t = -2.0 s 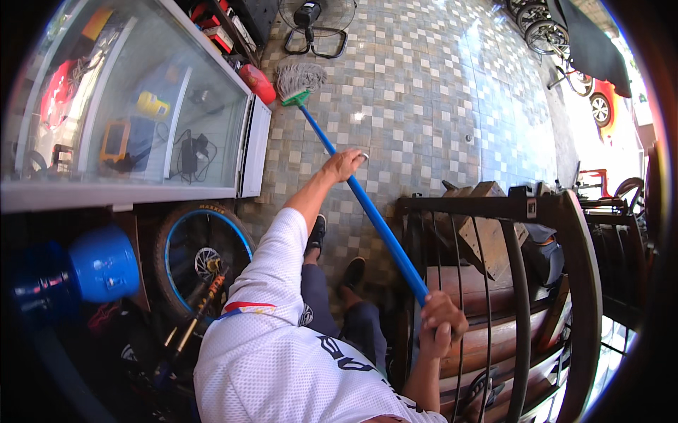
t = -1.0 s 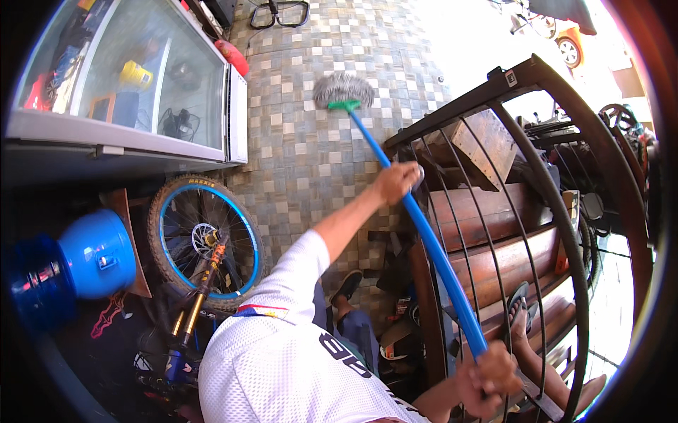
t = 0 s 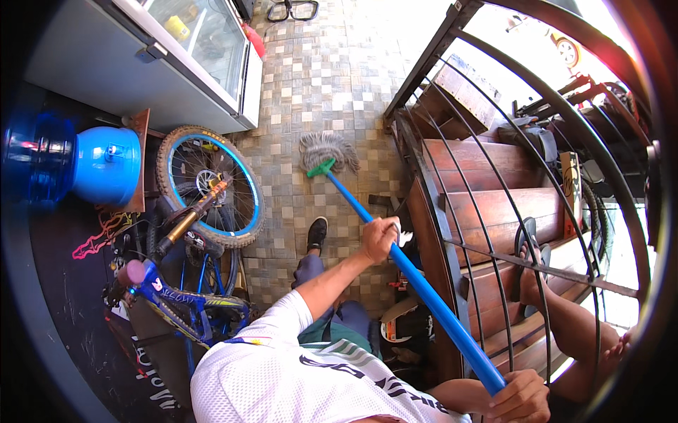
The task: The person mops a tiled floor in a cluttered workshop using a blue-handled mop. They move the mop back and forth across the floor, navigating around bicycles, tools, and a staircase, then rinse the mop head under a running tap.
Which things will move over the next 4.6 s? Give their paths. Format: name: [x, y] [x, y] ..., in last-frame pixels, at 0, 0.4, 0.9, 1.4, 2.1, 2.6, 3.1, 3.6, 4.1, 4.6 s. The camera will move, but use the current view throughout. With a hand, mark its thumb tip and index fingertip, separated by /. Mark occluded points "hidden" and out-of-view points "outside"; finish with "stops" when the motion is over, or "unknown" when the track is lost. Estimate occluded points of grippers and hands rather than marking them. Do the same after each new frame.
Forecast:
blue-handled string mop: [394, 251] [367, 129] [353, 102] [338, 108] [375, 339] [392, 288] [354, 376] [364, 402] outside outside
silver carabiner: [397, 231] [375, 130] [390, 144] [349, 105] [368, 292] [404, 245] [377, 332] [369, 346] [370, 379] [379, 394]
left hand: [395, 226]/[392, 235] [373, 128]/[370, 138] [388, 136]/[386, 143] [350, 107]/[348, 112] [365, 289]/[367, 293] [403, 243]/[401, 250] [374, 333]/[371, 334] [369, 350]/[370, 346] [370, 384]/[369, 381] [376, 398]/[375, 396]
right hand: outside [472, 249]/[462, 258] [577, 262]/[553, 257] [431, 195]/[424, 211] outside outside unknown

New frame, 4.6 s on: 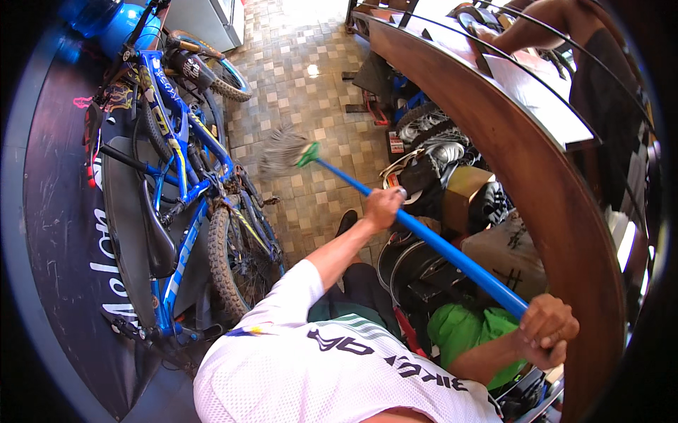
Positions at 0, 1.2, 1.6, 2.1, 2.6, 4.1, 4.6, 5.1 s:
blue-handled string mop: [403, 217] [430, 317] [424, 353] [352, 362] outside [347, 394] outside outside
silver carabiner: [402, 194] [425, 267] [430, 305] [355, 301] [393, 387] [351, 350] outside [371, 415]
left hand: [400, 203]/[397, 200] [422, 274]/[421, 271] [427, 307]/[421, 308] [356, 309]/[353, 308] [392, 388]/[389, 387] [352, 353]/[350, 352] outside [369, 416]/[365, 414]
right hand: [559, 344]/[545, 343] outside/[497, 421] outside outside unknown

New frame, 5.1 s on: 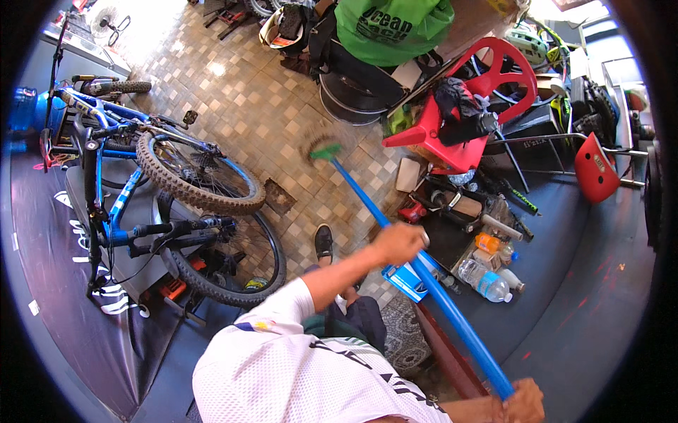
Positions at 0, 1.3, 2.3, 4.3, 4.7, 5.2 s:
blue-handled string mop: [416, 264] [422, 319] [389, 411] outside outside outside
silver carabiner: [424, 238] [418, 274] [389, 362] [421, 406] [394, 395] [419, 393]
left hand: [420, 240]/[416, 244] [419, 280]/[413, 283] [388, 364]/[390, 362] [421, 409]/[421, 406] [392, 397]/[392, 394] [417, 395]/[418, 392]

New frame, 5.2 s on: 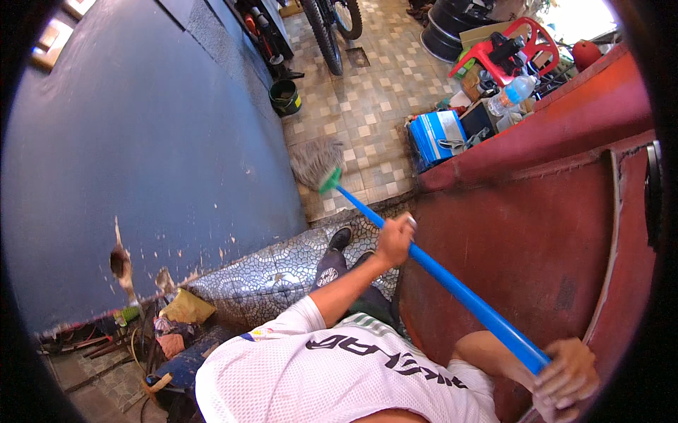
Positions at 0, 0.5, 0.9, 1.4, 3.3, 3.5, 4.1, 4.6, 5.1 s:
blue-handled string mop: [415, 252] [390, 141] [348, 141] [338, 149] [273, 413] [277, 417] [279, 399] [266, 407] outside
silver carabiner: [410, 222] [397, 131] [373, 164] [308, 151] [305, 385] [343, 379] hidden hidden hidden
left hand: [407, 218]/[406, 226] [397, 132]/[395, 140] [374, 162]/[369, 166] [310, 146]/[312, 155] [309, 388]/[307, 384] [341, 381]/[344, 377] [357, 380]/[359, 384] [349, 383]/[349, 373] [301, 361]/[304, 351]
right hand: [564, 416]/[563, 398] [501, 273]/[491, 269] [380, 277]/[390, 256] [352, 265]/[365, 248] outside outside outside outside [189, 420]/[190, 416]

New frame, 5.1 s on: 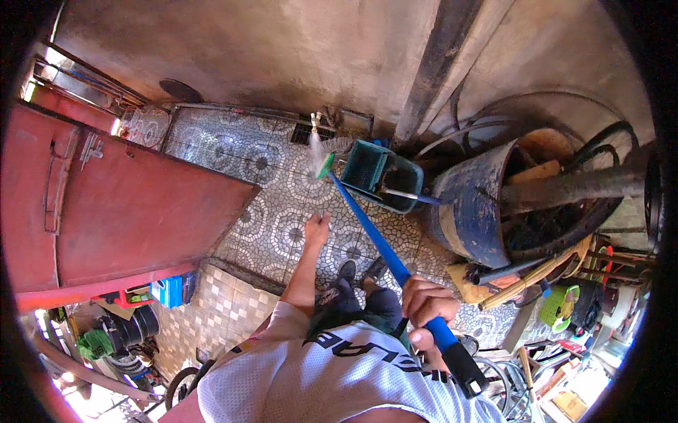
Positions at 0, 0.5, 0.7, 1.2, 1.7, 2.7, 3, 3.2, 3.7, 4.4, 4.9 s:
blue-handled string mop: [376, 237] [358, 279] [350, 288] [336, 281] [341, 297] [346, 298] [350, 306] [349, 309] [344, 320] [363, 326] [354, 341]
silver carabiner: hidden [349, 235] [364, 248] [356, 214] [351, 241] [375, 237] [367, 255] [366, 249] [371, 264] [393, 276] [384, 280]
left hand: [327, 214]/[321, 221] [349, 242]/[351, 238] [354, 245]/[358, 244] [351, 211]/[350, 213] [351, 233]/[353, 232] [370, 239]/[370, 238] [364, 249]/[364, 251] [359, 243]/[359, 246] [364, 255]/[364, 256] [384, 274]/[384, 272] [375, 282]/[377, 276]
right hand: [408, 339]/[422, 325] outside/[402, 404] outside/[379, 407] outside outside outside outside outside outside outside outside

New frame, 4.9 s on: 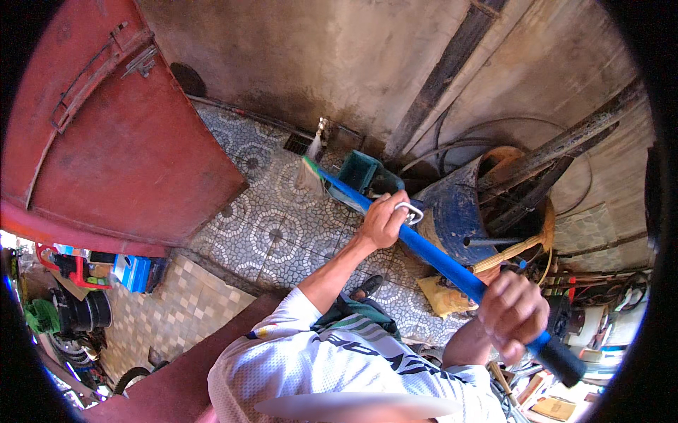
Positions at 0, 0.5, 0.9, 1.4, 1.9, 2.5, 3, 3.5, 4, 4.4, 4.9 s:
blue-handled string mop: [408, 235] [377, 249] [379, 250] [377, 240] [380, 239] [367, 254] [405, 232] [391, 233] [437, 192] [450, 188] [483, 229]
silver carabiner: [409, 213] [378, 232] [366, 223] [365, 209] [370, 208] [352, 227] [395, 205] [379, 213] [416, 166] [540, 223] hidden
left hand: [403, 212]/[402, 212] [371, 228]/[372, 229] [362, 216]/[363, 219] [359, 204]/[363, 207] [363, 203]/[365, 210] [351, 220]/[349, 225] [396, 199]/[389, 204] [376, 207]/[372, 211] [415, 160]/[411, 166] [534, 233]/[532, 220] [570, 349]/[594, 310]
right hand: [498, 355]/[506, 338] [439, 355]/[447, 337] [473, 359]/[474, 340] [462, 390]/[467, 364] [480, 392]/[479, 368] [434, 342]/[434, 330] [523, 349]/[520, 339] [450, 285]/[458, 273] [615, 318]/[603, 294] unknown

